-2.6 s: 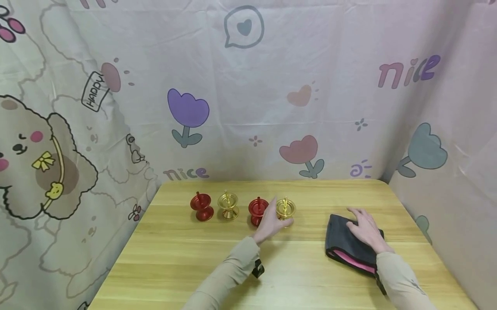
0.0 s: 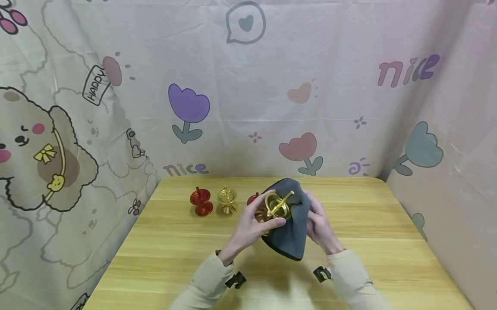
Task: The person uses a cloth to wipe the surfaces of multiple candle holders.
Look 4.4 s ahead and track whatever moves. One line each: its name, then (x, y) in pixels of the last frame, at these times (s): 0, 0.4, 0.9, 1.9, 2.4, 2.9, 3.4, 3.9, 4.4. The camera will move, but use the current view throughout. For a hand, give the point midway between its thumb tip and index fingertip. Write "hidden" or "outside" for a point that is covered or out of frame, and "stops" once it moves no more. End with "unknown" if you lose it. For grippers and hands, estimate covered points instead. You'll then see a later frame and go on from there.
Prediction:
gold candle holder: (273, 211) (272, 213) (271, 220) (269, 221) (270, 224) stops
gray cloth with pink underside: (294, 220) (291, 224) (290, 225) stops
left hand: (276, 206) (274, 206) (278, 213) (272, 212) (277, 217) (275, 218) (273, 219) (278, 222) (273, 218)
right hand: (293, 202) (282, 210) (277, 218) (281, 216) (276, 217) (276, 222) (285, 212) (274, 223) (285, 211)

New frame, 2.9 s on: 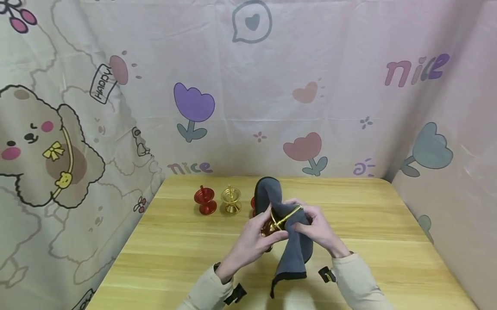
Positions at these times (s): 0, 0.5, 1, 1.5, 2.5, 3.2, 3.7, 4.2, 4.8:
left hand: (280, 218) (277, 219) (283, 222) (277, 218) (270, 210) stops
right hand: (280, 222) (290, 212) (278, 223) (290, 211) (280, 224) stops

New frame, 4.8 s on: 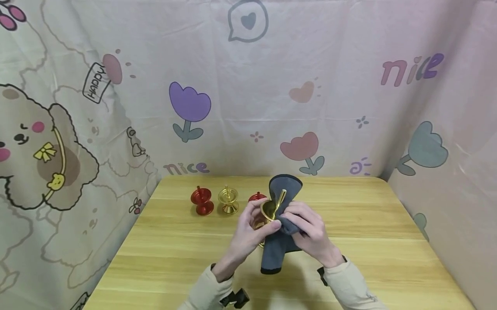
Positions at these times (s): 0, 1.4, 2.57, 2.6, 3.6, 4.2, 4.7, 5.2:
gold candle holder: (269, 219) (273, 220) (277, 217) (278, 217) (276, 211) stops
right hand: (279, 221) (282, 218) (287, 214) (288, 213) (284, 218) stops

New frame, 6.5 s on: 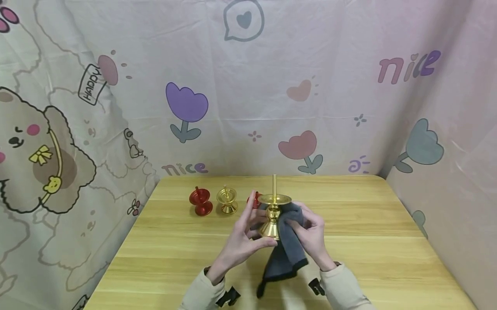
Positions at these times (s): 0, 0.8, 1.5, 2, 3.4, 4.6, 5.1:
gold candle holder: (273, 212) (274, 210) (275, 212) (273, 212) (262, 204) (268, 205) (270, 204)
gray cloth with pink underside: (289, 234) (288, 233) (290, 237) (285, 233) (278, 226) (283, 228) (283, 232)
left hand: (262, 216) (263, 215) (262, 215) (261, 216) (253, 207) (257, 209) (257, 209)
right hand: (279, 218) (280, 217) (281, 216) (280, 218) (272, 229) (280, 223) (279, 221)

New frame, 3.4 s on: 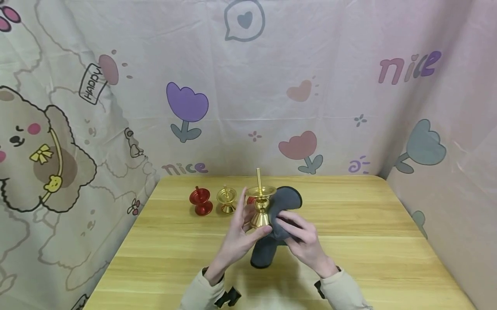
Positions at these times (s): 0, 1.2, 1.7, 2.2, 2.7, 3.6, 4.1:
right hand: (272, 228) (280, 222) (279, 220) (277, 223) (275, 225) (279, 220) (277, 225)

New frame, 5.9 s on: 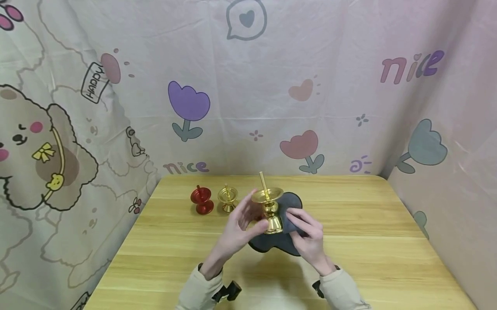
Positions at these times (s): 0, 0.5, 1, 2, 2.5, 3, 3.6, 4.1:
gold candle holder: (270, 208) (266, 221) (266, 201) (293, 203) stops
gray cloth with pink underside: (285, 228) (286, 234) (303, 246) (309, 252) (309, 252) (308, 251) (302, 241) (303, 242)
left hand: (258, 206) (259, 211) (260, 195) (292, 201) (289, 198) (282, 197) (248, 201) (251, 203)
right hand: (281, 220) (279, 229) (303, 229) (311, 234) (310, 234) (310, 232) (306, 226) (307, 228)

